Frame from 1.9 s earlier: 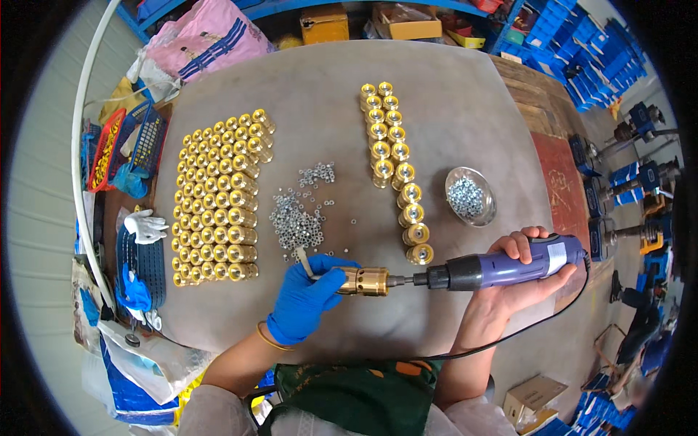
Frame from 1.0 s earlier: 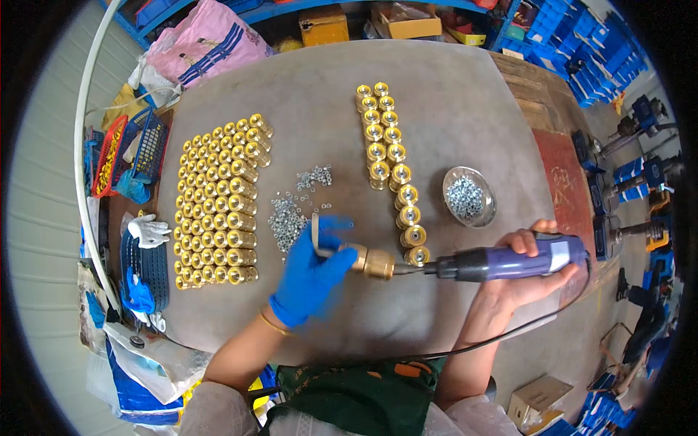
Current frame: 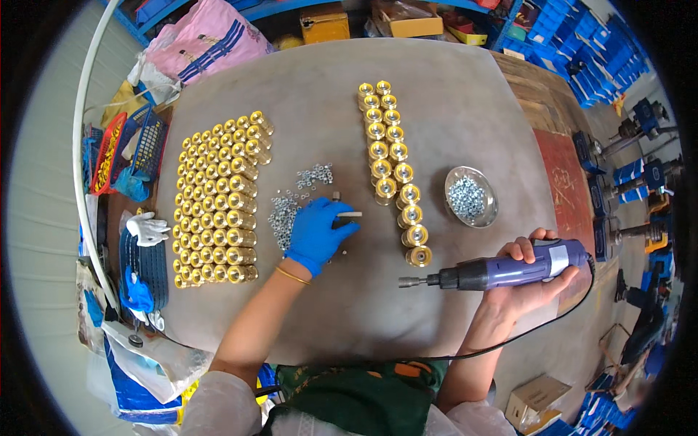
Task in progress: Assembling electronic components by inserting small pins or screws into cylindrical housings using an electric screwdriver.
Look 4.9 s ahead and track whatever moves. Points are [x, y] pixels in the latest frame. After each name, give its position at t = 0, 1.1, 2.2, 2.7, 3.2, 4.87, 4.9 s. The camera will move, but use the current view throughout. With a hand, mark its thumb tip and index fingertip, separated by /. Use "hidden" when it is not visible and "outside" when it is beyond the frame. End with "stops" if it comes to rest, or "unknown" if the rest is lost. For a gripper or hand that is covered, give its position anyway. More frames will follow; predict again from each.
purple electric screwdriver: [502, 270] [481, 259] [487, 259] [488, 261] [482, 262] [517, 270] [516, 272]
metal T-handle wrench: [346, 215] [371, 262] [305, 174] [252, 132] [261, 145] [358, 217] [368, 214]
brass cylindrical housing: [257, 150] [257, 150] [257, 150] [257, 150] [258, 163] [373, 224] [371, 219]
left hand: [350, 221]/[350, 210] [369, 273]/[386, 262] [308, 179]/[302, 176] [261, 143]/[253, 135] [267, 167]/[265, 149] [370, 228]/[342, 174] [378, 223]/[345, 163]
right hand: [578, 271]/[553, 234] [546, 249]/[517, 228] [560, 249]/[529, 224] [561, 251]/[530, 226] [557, 251]/[526, 225] [588, 282]/[569, 239] [590, 282]/[571, 239]

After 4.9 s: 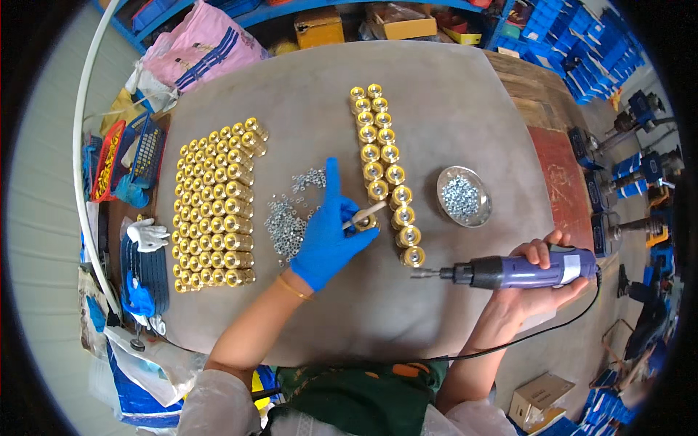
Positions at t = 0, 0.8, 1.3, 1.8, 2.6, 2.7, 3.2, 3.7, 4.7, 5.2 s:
purple electric screwdriver: [513, 271] [496, 269] [485, 267] [475, 261] [475, 256] [476, 255] [478, 261] stops
metal T-handle wrench: [362, 216] [313, 202] [315, 226] [357, 281] [368, 281] [367, 281] [335, 280] [354, 283] [296, 186] [308, 185]
brass cylindrical housing: [364, 221] [381, 211] stops
left hand: [372, 225]/[338, 167] [321, 204]/[314, 200] [327, 228]/[327, 224] [351, 281]/[368, 278] [356, 275]/[388, 276] [353, 276]/[386, 277] [353, 284]/[351, 267] [346, 292]/[372, 272] [293, 197]/[292, 196] [302, 188]/[301, 184]
right hand: [588, 280]/[568, 237] [577, 266]/[549, 228] [572, 265]/[541, 227] [550, 251]/[518, 224] [536, 243]/[507, 222] [536, 242]/[506, 221] [559, 258]/[527, 225] [543, 243]/[514, 219] [549, 250]/[521, 228] [544, 246]/[515, 226]

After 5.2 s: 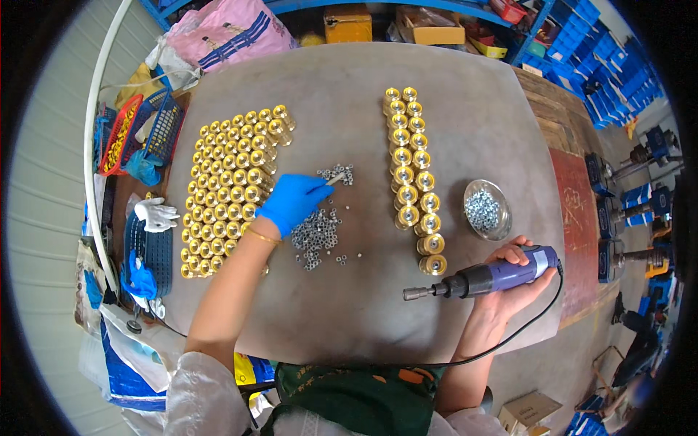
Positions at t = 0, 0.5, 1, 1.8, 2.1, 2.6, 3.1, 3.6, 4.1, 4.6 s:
purple electric screwdriver: [495, 276] [495, 275] [494, 273] [502, 278] [504, 284] [502, 282] [528, 295] [517, 293] [508, 287] [501, 274]
metal T-handle wrench: [333, 181] [273, 116] [285, 116] [320, 268] [323, 277] [324, 281] [394, 241] [410, 226] [339, 205] [383, 281]
brass cylindrical housing: [279, 131] [279, 131] [282, 135] [376, 287] [381, 291] [384, 292] [398, 243] [416, 236] stops
left hand: [327, 183]/[325, 179] [281, 122]/[273, 122] [290, 137]/[280, 122] [349, 275]/[363, 275] [359, 283]/[367, 275] [359, 286]/[363, 276] [401, 250]/[373, 185] [410, 234]/[418, 208] [348, 211]/[346, 204] [383, 283]/[404, 274]
right hand: [557, 267]/[533, 245] [554, 263]/[531, 244] [559, 261]/[533, 239] [579, 278]/[553, 245] [585, 288]/[558, 253] [577, 283]/[552, 253] [594, 309]/[581, 272] [586, 299]/[570, 265] [583, 288]/[561, 253] [570, 275]/[545, 245]

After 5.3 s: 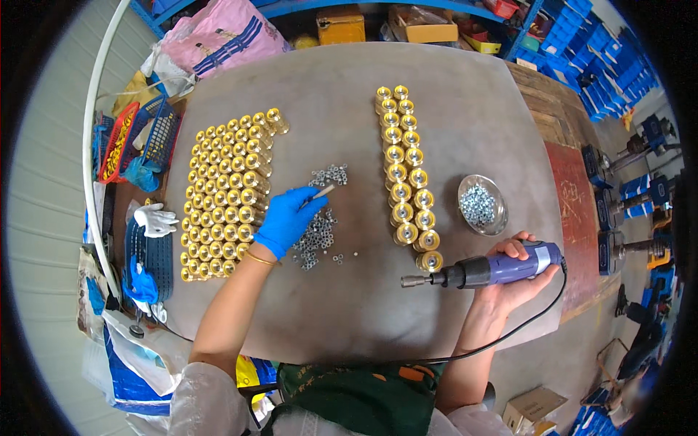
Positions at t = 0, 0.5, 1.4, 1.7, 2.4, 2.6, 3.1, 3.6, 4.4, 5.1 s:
purple electric screwdriver: [495, 269] [493, 270] [493, 270] [490, 263] [497, 268] [497, 271] [508, 290] [502, 288] [523, 301] [502, 291]
metal T-handle wrench: [320, 194] [333, 191] [277, 120] [273, 101] [298, 192] [313, 265] [326, 284] [326, 296] [421, 248] [358, 270]
brass cylindrical housing: [277, 120] [277, 120] [277, 120] [277, 120] [341, 215] [367, 282] [384, 301] [384, 303] [400, 275] [411, 254]
left hand: [322, 200]/[318, 193] [328, 199]/[326, 195] [285, 128]/[280, 129] [279, 106]/[269, 106] [327, 208]/[331, 199] [345, 275]/[355, 268] [361, 290]/[368, 286] [359, 294]/[363, 288] [414, 257]/[417, 229] [370, 282]/[376, 277]
right hand: [562, 266]/[536, 240] [558, 262]/[532, 238] [557, 258]/[532, 236] [557, 250]/[530, 229] [572, 258]/[544, 229] [573, 263]/[547, 233] [584, 289]/[560, 257] [577, 285]/[549, 256] [593, 305]/[581, 268] [579, 289]/[555, 254]

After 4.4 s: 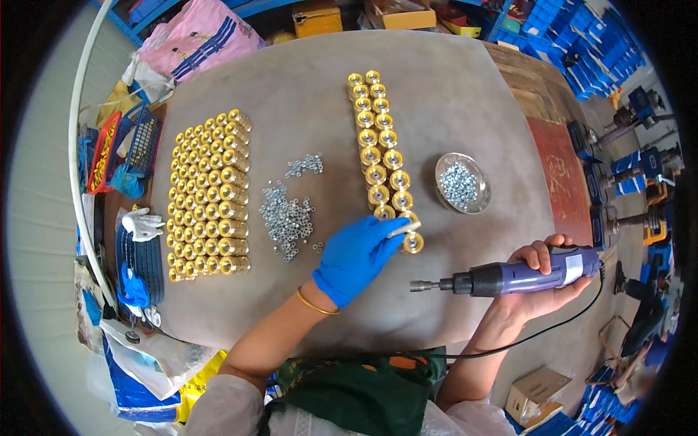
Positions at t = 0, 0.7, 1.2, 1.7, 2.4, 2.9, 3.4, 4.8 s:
purple electric screwdriver: [513, 278] [489, 269] [478, 262] [479, 260] [479, 262] [482, 260] [473, 255] [469, 265]
metal T-handle wrench: [400, 230] [337, 256] [354, 295] [354, 261] [314, 181] [262, 204] [225, 258] [275, 291]
brass cylindrical housing: [378, 259] [389, 237] stops
brass cylindrical housing: [233, 264] [233, 264] [233, 264] [233, 264] [233, 264] [233, 264] [233, 264] [330, 297]
left hand: [394, 240]/[395, 211] [349, 268]/[356, 262] [351, 291]/[369, 277] [361, 274]/[372, 256] [309, 191]/[309, 186] [268, 210]/[265, 206] [235, 265]/[225, 260] [307, 293]/[314, 284]
right hand: [589, 279]/[571, 241] [571, 262]/[542, 227] [547, 250]/[517, 227] [541, 245]/[515, 224] [545, 246]/[517, 224] [551, 242]/[521, 220] [545, 235]/[511, 213] [559, 251]/[519, 214]

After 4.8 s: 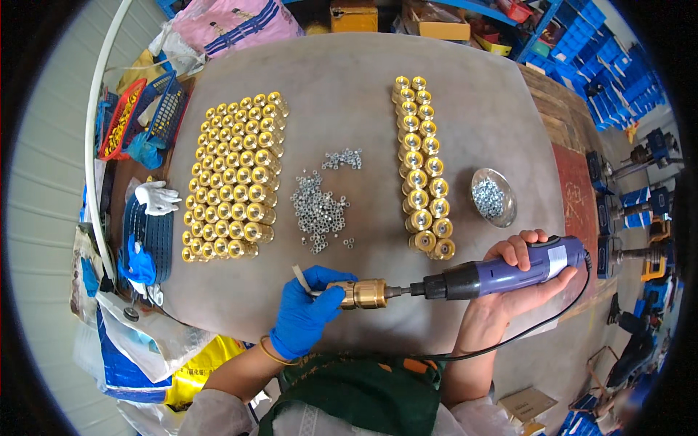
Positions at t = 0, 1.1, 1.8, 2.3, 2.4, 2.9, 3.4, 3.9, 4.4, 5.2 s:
purple electric screwdriver: [496, 276] [518, 272] [516, 270] [508, 276] [504, 275] [498, 276] [504, 258] [498, 259] [501, 260] [501, 265]
metal T-handle wrench: [304, 283] [383, 74] [349, 110] [340, 166] [329, 177] [351, 166] [373, 262] [399, 271] [334, 139] [299, 164]
brass cylindrical housing: [363, 294] [376, 87] [386, 90] stops
left hand: [340, 288]/[345, 280] [376, 93]/[378, 46] [358, 117]/[356, 114] [345, 174]/[336, 169] [334, 185]/[327, 180] [357, 175]/[348, 168] [383, 272]/[388, 268] [399, 279]/[411, 269] [334, 146]/[335, 142] [309, 171]/[302, 169]
right hand: [576, 271]/[547, 234] [589, 268]/[570, 233] [587, 265]/[566, 228] [587, 267]/[563, 231] [585, 266]/[560, 231] [580, 263]/[551, 229] [576, 255]/[552, 223] [560, 251]/[534, 226] [559, 248]/[538, 227] [566, 251]/[541, 226]

